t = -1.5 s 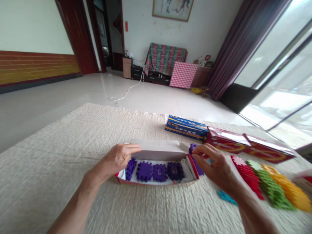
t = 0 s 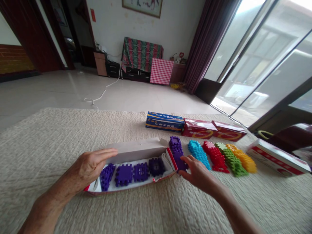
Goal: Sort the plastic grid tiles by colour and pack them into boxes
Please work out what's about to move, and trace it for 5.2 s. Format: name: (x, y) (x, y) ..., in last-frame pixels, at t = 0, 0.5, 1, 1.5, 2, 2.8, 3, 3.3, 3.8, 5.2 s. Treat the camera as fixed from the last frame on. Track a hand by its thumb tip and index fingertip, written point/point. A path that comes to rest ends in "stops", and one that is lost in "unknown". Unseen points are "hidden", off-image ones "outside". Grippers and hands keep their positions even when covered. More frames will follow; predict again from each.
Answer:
solid purple square tile: (181, 164) (186, 157) (143, 170) stops
solid purple square tile: hidden hidden hidden hidden (178, 156) (178, 156) (179, 157) (179, 161) (179, 172) (154, 164)
right hand: (182, 170)/(180, 160) (187, 164)/(185, 150) (149, 173)/(140, 163) (152, 169)/(146, 163) (185, 148)/(181, 148) (181, 161)/(177, 151) (180, 162)/(176, 152) (183, 160)/(178, 159) (180, 178)/(175, 166) (160, 167)/(149, 158)

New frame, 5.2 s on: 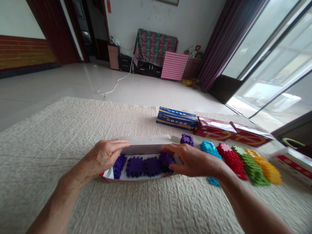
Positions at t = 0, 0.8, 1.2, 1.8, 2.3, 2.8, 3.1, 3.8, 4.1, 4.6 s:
purple four-pane window tile: hidden hidden (190, 152) (190, 152) (190, 154) (192, 160) (193, 160) (198, 149) (158, 153) (136, 164)
left hand: (121, 149)/(131, 145) (120, 149)/(131, 146) (120, 148)/(130, 146) (120, 148)/(130, 146) (120, 149)/(130, 146) (121, 148)/(130, 147) (121, 148)/(130, 146) (117, 148)/(131, 146) stops
right hand: (173, 164)/(162, 154) (174, 163)/(165, 156) (202, 144)/(198, 143) (195, 152)/(191, 147) (197, 154)/(193, 150) (201, 159)/(195, 158) (192, 166)/(191, 159) (196, 156)/(196, 141) (160, 163)/(155, 147) (138, 171)/(131, 162)

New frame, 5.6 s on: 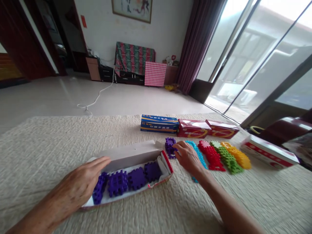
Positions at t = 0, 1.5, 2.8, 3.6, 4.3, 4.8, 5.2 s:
purple open frame tile: (172, 151) (137, 175) (136, 178) stops
purple cut-out tile: (170, 142) (170, 142) (170, 145) (142, 161) (119, 181) (116, 183) (116, 183)
solid purple square tile: hidden hidden hidden (162, 146) (162, 146) (162, 146) (169, 145)
left hand: (98, 172)/(110, 161) (98, 171)/(114, 163) (99, 172)/(112, 161) (93, 173)/(113, 164) (92, 173)/(110, 168) (92, 172)/(111, 163) (93, 173)/(111, 163)
right hand: (176, 151)/(172, 147) (140, 169)/(139, 170) (174, 147)/(168, 141) (145, 170)/(139, 160) (117, 189)/(112, 184) (169, 145)/(166, 141) (173, 150)/(166, 140)

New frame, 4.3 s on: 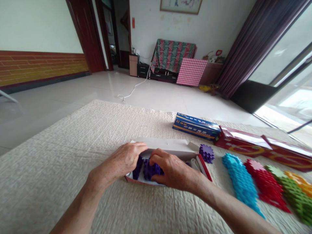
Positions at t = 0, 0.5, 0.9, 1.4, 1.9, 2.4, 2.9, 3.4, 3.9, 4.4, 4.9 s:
solid purple square tile: (207, 151) (207, 151) (209, 152) (208, 153) (204, 156) (173, 169) (171, 172) stops
solid purple square tile: hidden hidden hidden hidden hidden (207, 154) (207, 154) (206, 154) (207, 151) (189, 168) (185, 171)
right hand: (155, 175)/(151, 168) (210, 151)/(207, 146) (209, 159)/(203, 145) (209, 158)/(205, 151) (199, 164)/(200, 154) (174, 179)/(171, 166) (216, 155)/(212, 147) (211, 159)/(205, 151) (209, 158)/(205, 147) (197, 177)/(189, 164) (208, 156)/(204, 151)

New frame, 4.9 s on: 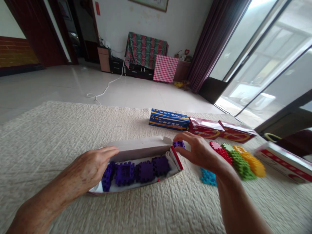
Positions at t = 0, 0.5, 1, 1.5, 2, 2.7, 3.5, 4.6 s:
purple cut-out tile: (178, 144) (179, 146) (178, 142) (162, 162) (161, 166) stops
purple cut-out tile: hidden hidden hidden (176, 145) (176, 145) (178, 145) (147, 165) (145, 171)
right hand: (178, 147)/(174, 143) (183, 150)/(175, 142) (181, 144)/(177, 137) (169, 167)/(161, 156) (180, 144)/(176, 139) (181, 149)/(176, 143) (150, 174)/(145, 161) (183, 149)/(177, 139)

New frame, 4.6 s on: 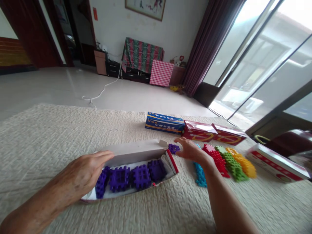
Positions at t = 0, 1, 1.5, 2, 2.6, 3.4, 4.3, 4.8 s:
purple four-pane window tile: (174, 149) (139, 171) (119, 180) stops
purple open frame tile: hidden (173, 151) (173, 151) (173, 151) (174, 150) (144, 165) (117, 181) (117, 181)
left hand: (101, 164)/(116, 156) (99, 163)/(116, 161) (99, 164)/(112, 167) (101, 161)/(116, 157) (100, 162)/(116, 158) (99, 163)/(115, 164) (97, 165)/(112, 166) (93, 160)/(110, 152)
right hand: (178, 152)/(173, 142) (142, 185)/(134, 170) (125, 182)/(117, 170) (178, 150)/(174, 142) (176, 152)/(171, 147) (147, 173)/(140, 162) (130, 173)/(124, 166) (174, 153)/(172, 146)

